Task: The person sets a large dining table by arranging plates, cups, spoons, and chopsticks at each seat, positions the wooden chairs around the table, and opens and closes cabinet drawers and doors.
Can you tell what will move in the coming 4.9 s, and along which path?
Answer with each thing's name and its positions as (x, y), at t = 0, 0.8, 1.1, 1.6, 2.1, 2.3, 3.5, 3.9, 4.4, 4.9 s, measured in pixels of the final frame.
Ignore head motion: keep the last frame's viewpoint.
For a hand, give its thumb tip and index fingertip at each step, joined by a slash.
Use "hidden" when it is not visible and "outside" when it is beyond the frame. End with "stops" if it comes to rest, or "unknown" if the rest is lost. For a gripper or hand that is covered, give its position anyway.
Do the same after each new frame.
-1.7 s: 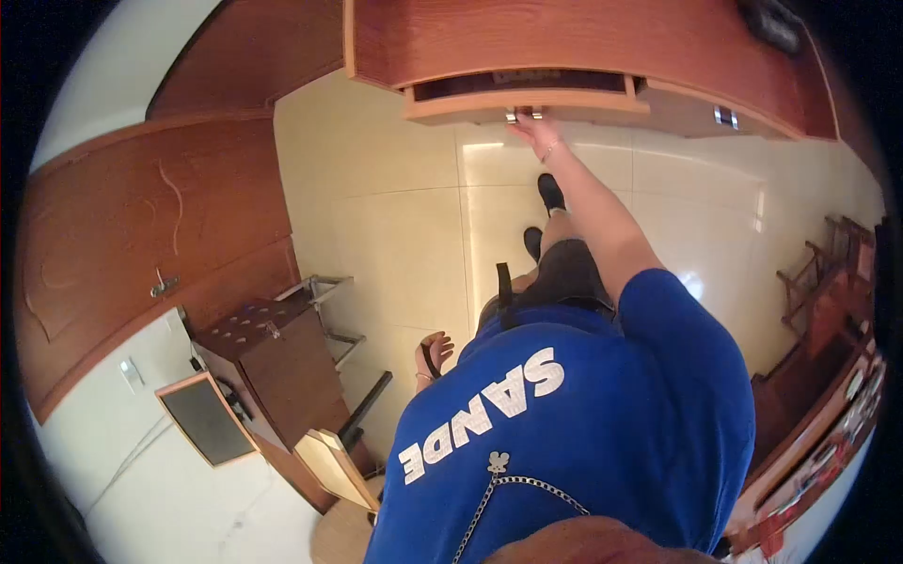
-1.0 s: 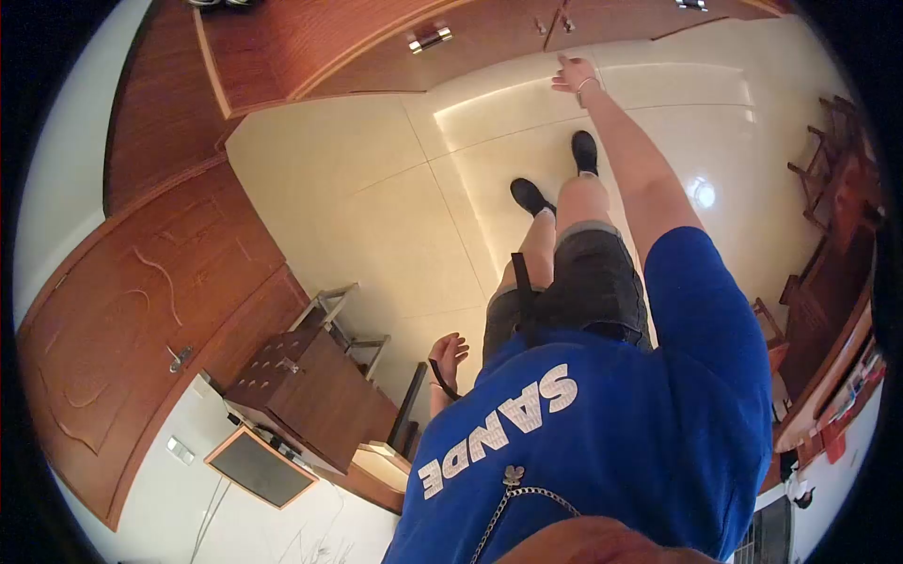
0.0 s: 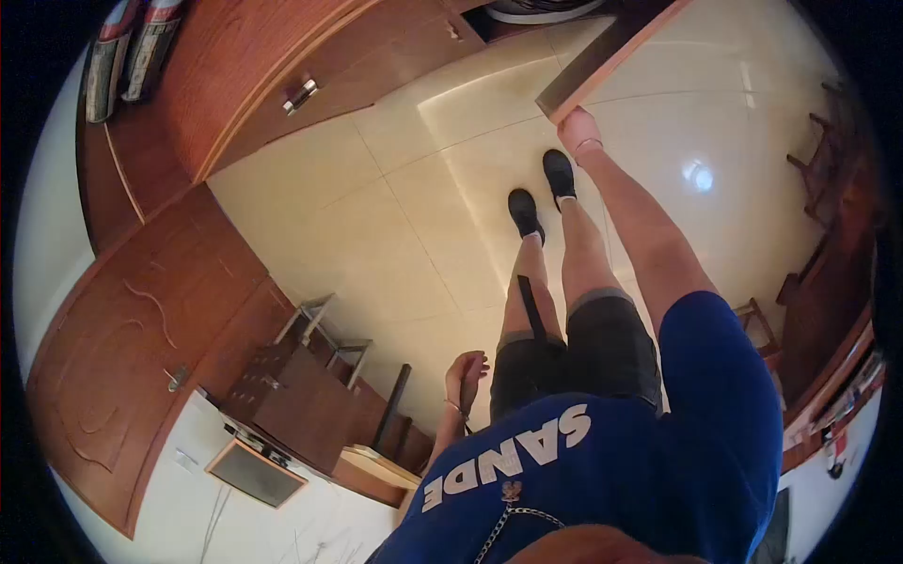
wooden cabinet door: (610, 59) (649, 127) (624, 115) (559, 80) (513, 54) (491, 41) (556, 6) stops
wooden cabinet door: (384, 68) (376, 70) (368, 68) (408, 111) (386, 90) (383, 86) (390, 75) stops
left hand: (479, 355)/(482, 351) (474, 40)/(461, 45) (448, 32)/(443, 41) (479, 114)/(476, 120) (473, 77)/(471, 89) (472, 68)/(469, 81) (472, 245)/(464, 240) (443, 309)/(439, 315) (482, 254)/(471, 261) (729, 168)/(712, 159)
right hand: (562, 114)/(564, 113) (655, 179)/(657, 173) (628, 165)/(623, 158) (557, 115)/(553, 110) (522, 83)/(521, 81) (509, 66)/(507, 66) (628, 250)/(631, 250) (629, 406)/(628, 403) (609, 396)/(606, 400) (735, 312)/(729, 309)

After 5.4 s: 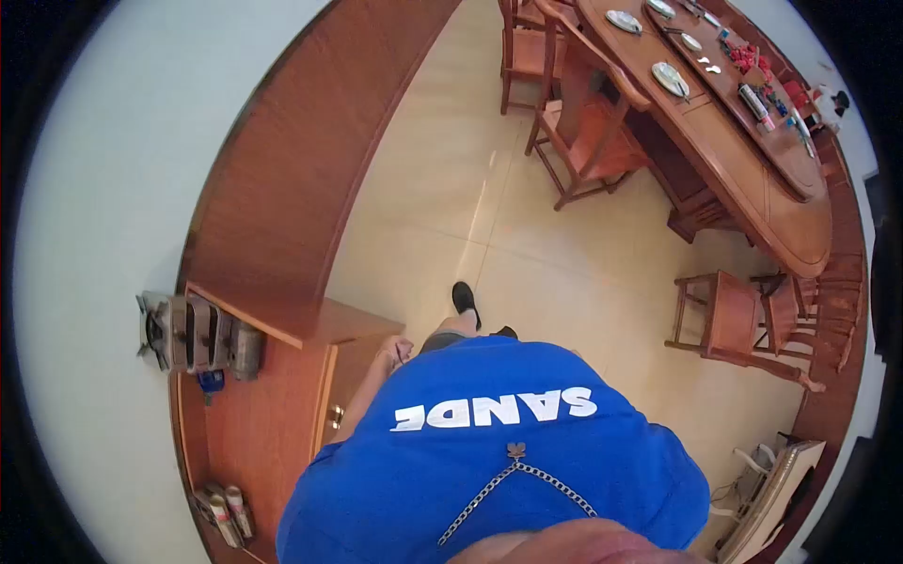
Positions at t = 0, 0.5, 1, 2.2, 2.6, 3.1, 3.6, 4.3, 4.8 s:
wooden dining chair: (528, 51) (528, 51) (528, 51) (528, 51) (528, 51) (528, 51) (528, 51) (528, 51) (518, 20)
left hand: (412, 344)/(412, 348) (399, 201)/(401, 204) (368, 218)/(367, 223) (413, 56)/(412, 62) (400, 37)/(400, 41) (411, 18)/(410, 22) outside outside outside
right hand: (557, 360)/(558, 360) (543, 277)/(542, 280) (532, 186)/(531, 191) (506, 129)/(505, 133) (497, 63)/(496, 67) (500, 47)/(501, 55) (497, 28)/(496, 36) outside/(510, 4) outside

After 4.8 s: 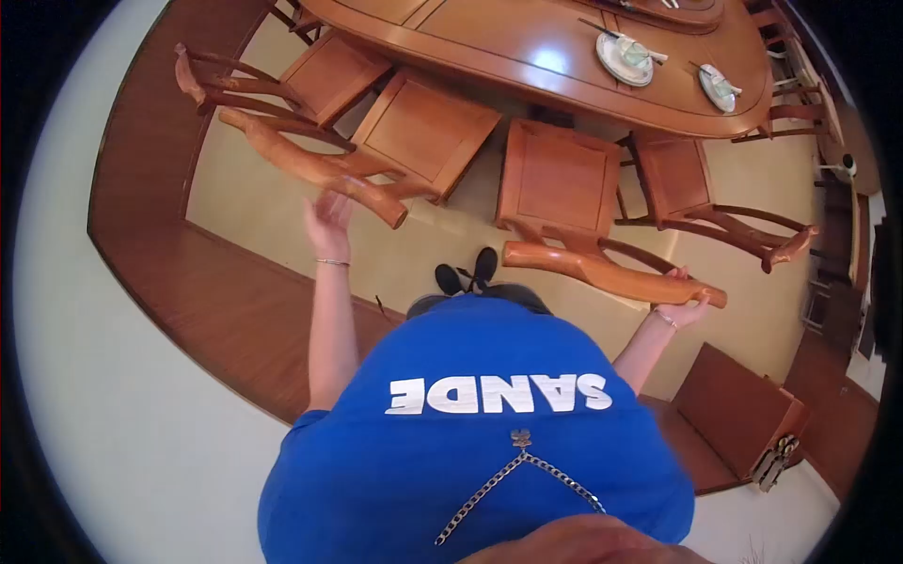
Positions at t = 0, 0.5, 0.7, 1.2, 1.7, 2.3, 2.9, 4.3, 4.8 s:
wooden dining chair: (567, 219) (571, 225) (571, 225) (709, 94) stops
wooden dining chair: (395, 155) (390, 157) (391, 156) (380, 154) (371, 136) (374, 89) stops
left hand: (306, 199)/(329, 190) (319, 150)/(324, 153) (319, 150)/(326, 153) (301, 144)/(310, 149) (301, 136)/(301, 144) (284, 64)/(262, 81) outside outside outside
right hand: (708, 297)/(688, 274) (710, 292)/(698, 278) (713, 293)/(700, 280) (721, 159)/(735, 169) outside outside outside outside outside

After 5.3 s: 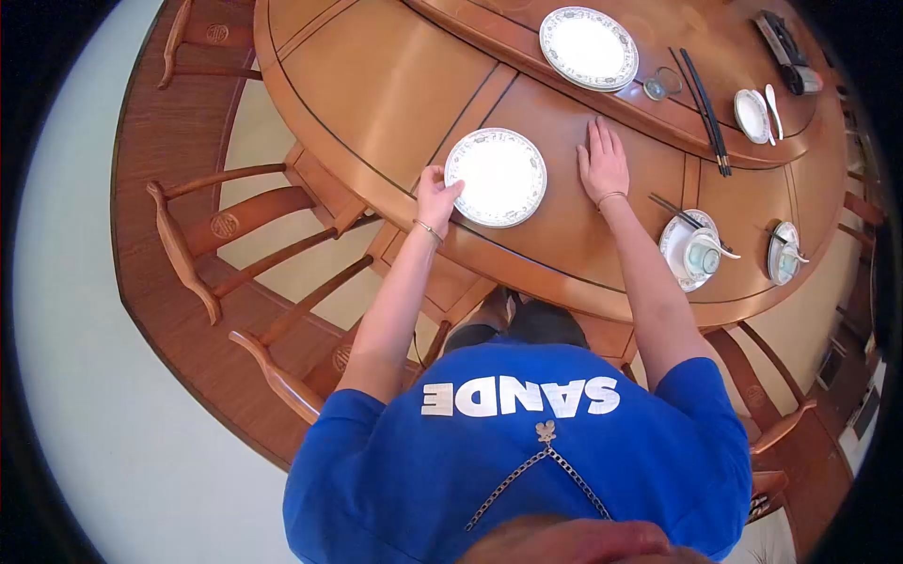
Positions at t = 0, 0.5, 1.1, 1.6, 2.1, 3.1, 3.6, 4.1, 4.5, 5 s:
white plate with patterned rim: (588, 49) (588, 49) (588, 49) (592, 53) (394, 63) (335, 77) stops
small clear drinking glass: hidden hidden outside outside outside outside (357, 7) (311, 65) (320, 67) (321, 72)
left hand: (463, 186)/(450, 173) (455, 182)/(444, 171) (560, 66)/(530, 49) (559, 58)/(550, 51) (376, 92)/(371, 92) (319, 66)/(289, 70) outside (329, 61)/(304, 60) (339, 68)/(305, 63) (400, 245)/(380, 238)

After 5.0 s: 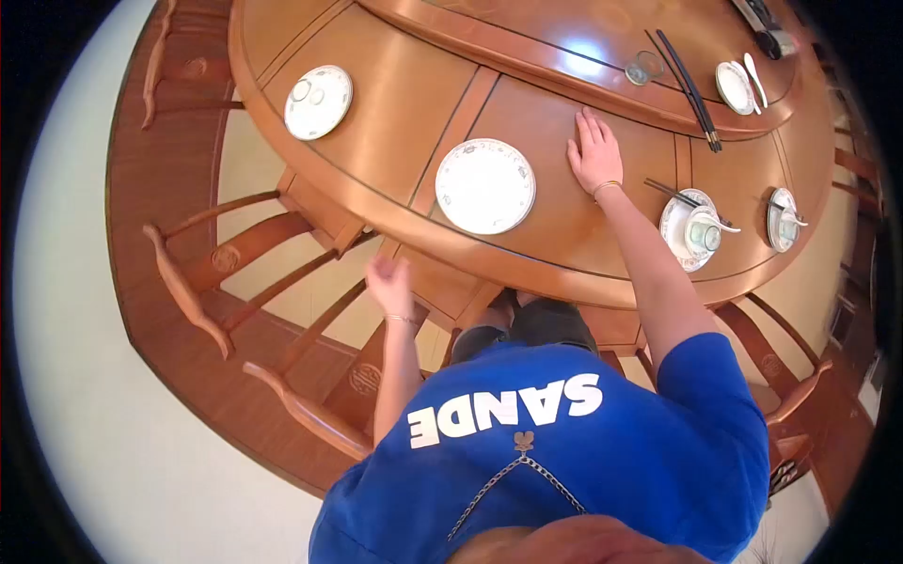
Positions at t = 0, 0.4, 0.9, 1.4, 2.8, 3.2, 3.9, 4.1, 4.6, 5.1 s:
small clear drinking glass: (643, 68) (645, 70) (577, 95) (473, 185) stops
pair of black chopsticks: (686, 90) (686, 90) (686, 90) (686, 90) (679, 75) (615, 87) (486, 182) (493, 191) (484, 184) (484, 184)
left hand: (404, 260)/(383, 255) (400, 334)/(389, 327) (410, 341)/(400, 333) (412, 339)/(398, 333) (405, 334)/(394, 329) (408, 337)/(398, 331) (410, 337)/(403, 332) (409, 336)/(401, 330) (410, 327)/(400, 323) (415, 330)/(407, 327)
right hand: (573, 142)/(581, 115) (636, 91)/(677, 75) (565, 115)/(580, 88) (476, 207)/(473, 176) (710, 126)/(710, 131) (634, 150)/(631, 157) (519, 225)/(517, 232) (531, 224)/(533, 231) (740, 119)/(736, 126) (737, 101)/(733, 102)

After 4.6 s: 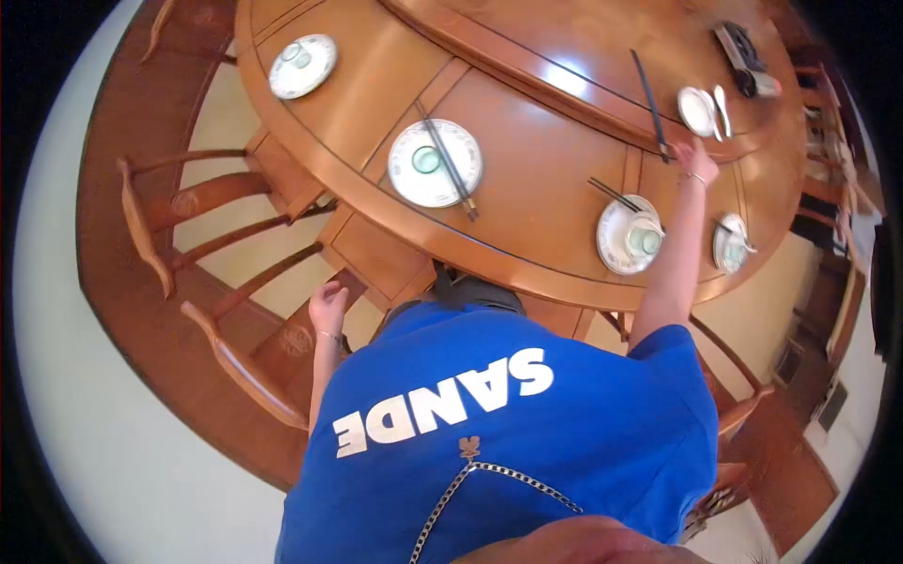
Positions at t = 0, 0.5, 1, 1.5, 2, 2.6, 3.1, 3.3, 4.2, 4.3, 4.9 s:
small clear drinking glass: (426, 159) (426, 159) (426, 159) (426, 159) (427, 158) (361, 191) (342, 212) (343, 207) (390, 179) (398, 174) (416, 167)
small white dish: (697, 111) (697, 111) (697, 111) (691, 111) (688, 106) (690, 112) (542, 118) (415, 181) (415, 171) (417, 171) (422, 166)
left hand: (344, 288)/(336, 284) (348, 290)/(341, 287) (360, 277)/(353, 273) (405, 217)/(393, 201) (434, 173)/(420, 145) (373, 198)/(351, 182) (355, 220)/(331, 204) (355, 217)/(331, 198) (399, 194)/(383, 166) (404, 188)/(390, 161) (422, 182)/(412, 153)
right hand: (694, 138)/(690, 145) (698, 126)/(694, 128) (699, 128)/(698, 125) (691, 127)/(694, 127) (699, 126)/(700, 128) (699, 130)/(700, 133) (568, 143)/(567, 136) (447, 184)/(452, 173) (429, 185)/(446, 170) (429, 185)/(449, 169) (537, 154)/(550, 147)

